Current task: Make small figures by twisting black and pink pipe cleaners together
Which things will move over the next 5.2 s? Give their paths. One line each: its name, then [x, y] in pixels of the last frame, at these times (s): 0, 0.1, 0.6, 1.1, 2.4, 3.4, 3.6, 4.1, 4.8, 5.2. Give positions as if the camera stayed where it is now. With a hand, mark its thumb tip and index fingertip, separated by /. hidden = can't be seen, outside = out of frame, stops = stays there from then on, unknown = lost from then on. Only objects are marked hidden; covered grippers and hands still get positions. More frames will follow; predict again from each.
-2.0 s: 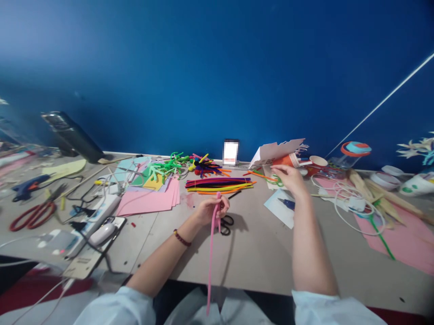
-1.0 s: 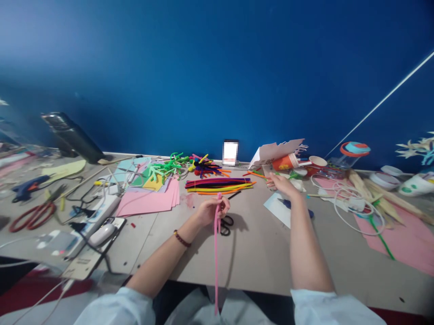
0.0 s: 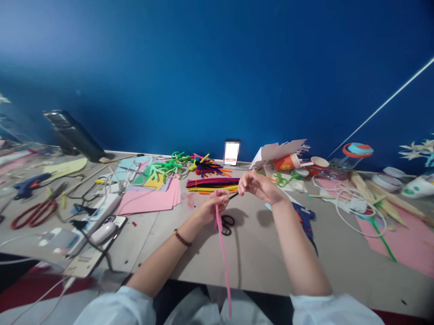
pink pipe cleaner figure: [220, 233] [220, 229] [228, 219] [228, 217] [228, 214] [229, 205] [229, 205] [229, 204] [230, 199] [226, 197]
left hand: [225, 199]/[229, 194] [226, 198]/[230, 193] [228, 195]/[231, 191] [226, 194]/[223, 198] [224, 192]/[222, 196] [216, 187]/[223, 192] [214, 187]/[223, 192] [214, 187]/[223, 192] [223, 194]/[222, 193] [228, 196]/[227, 196]
right hand: [253, 169]/[247, 186] [250, 171]/[244, 187] [242, 177]/[238, 193] [239, 180]/[235, 194] [225, 190]/[226, 192] [339, 266]/[339, 266] [358, 304]/[368, 285] unknown

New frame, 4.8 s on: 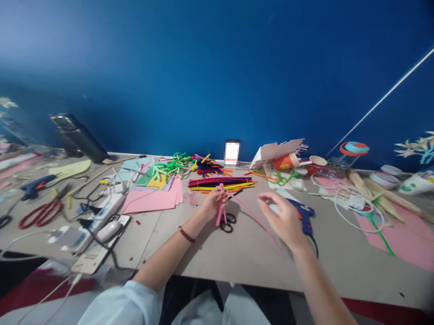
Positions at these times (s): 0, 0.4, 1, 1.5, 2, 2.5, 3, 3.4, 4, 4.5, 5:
pink pipe cleaner figure: [231, 197] [227, 195] [227, 195] [220, 189] [241, 206] [230, 189] stops
left hand: [224, 192]/[222, 191] [229, 194]/[228, 194] [230, 194]/[228, 197] [217, 191]/[217, 190] [234, 221]/[238, 220] [231, 203]/[234, 202] stops
right hand: [261, 200]/[260, 198] [234, 195]/[232, 197] [234, 198]/[232, 201] [246, 193]/[244, 188] [246, 200]/[241, 193] [243, 193]/[240, 190] [236, 198]/[235, 198] stops

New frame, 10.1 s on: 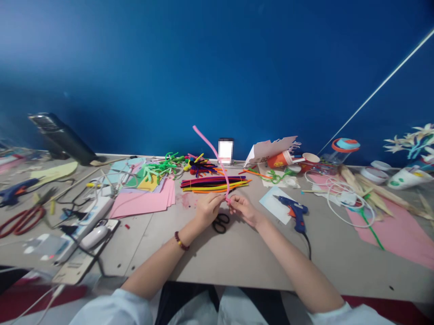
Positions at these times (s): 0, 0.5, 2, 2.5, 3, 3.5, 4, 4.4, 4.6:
pink pipe cleaner figure: [227, 181] [226, 186] [227, 186] [226, 188] [224, 189] [224, 189] [228, 188] stops
right hand: [230, 201]/[230, 206] [235, 194]/[230, 199] [231, 203]/[225, 200] [231, 201]/[227, 199] [230, 199]/[227, 198] [228, 199]/[227, 198] [231, 200]/[227, 200] [231, 202]/[227, 199] [232, 199]/[228, 196]

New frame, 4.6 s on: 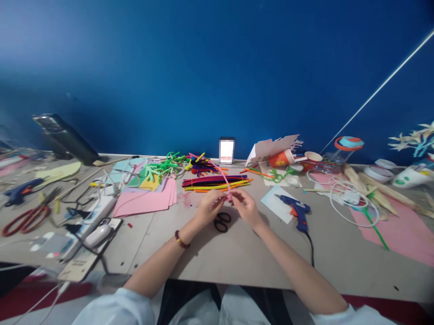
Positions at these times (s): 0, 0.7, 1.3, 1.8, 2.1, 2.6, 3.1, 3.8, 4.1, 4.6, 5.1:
right hand: [233, 198]/[229, 195] [232, 199]/[229, 199] [232, 201]/[230, 200] [232, 196]/[231, 197] [234, 196]/[234, 195] [230, 202]/[226, 195] [231, 198]/[227, 195] [227, 205]/[223, 192] [228, 202]/[224, 194] [228, 204]/[222, 195] [229, 204]/[221, 198]

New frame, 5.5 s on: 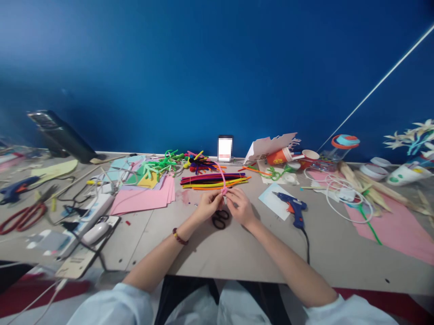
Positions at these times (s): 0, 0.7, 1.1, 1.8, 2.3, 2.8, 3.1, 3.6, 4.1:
pink pipe cleaner figure: [224, 186] [221, 191] [210, 196] [207, 193] [209, 195] [209, 192] [216, 185] [221, 185] [221, 184]

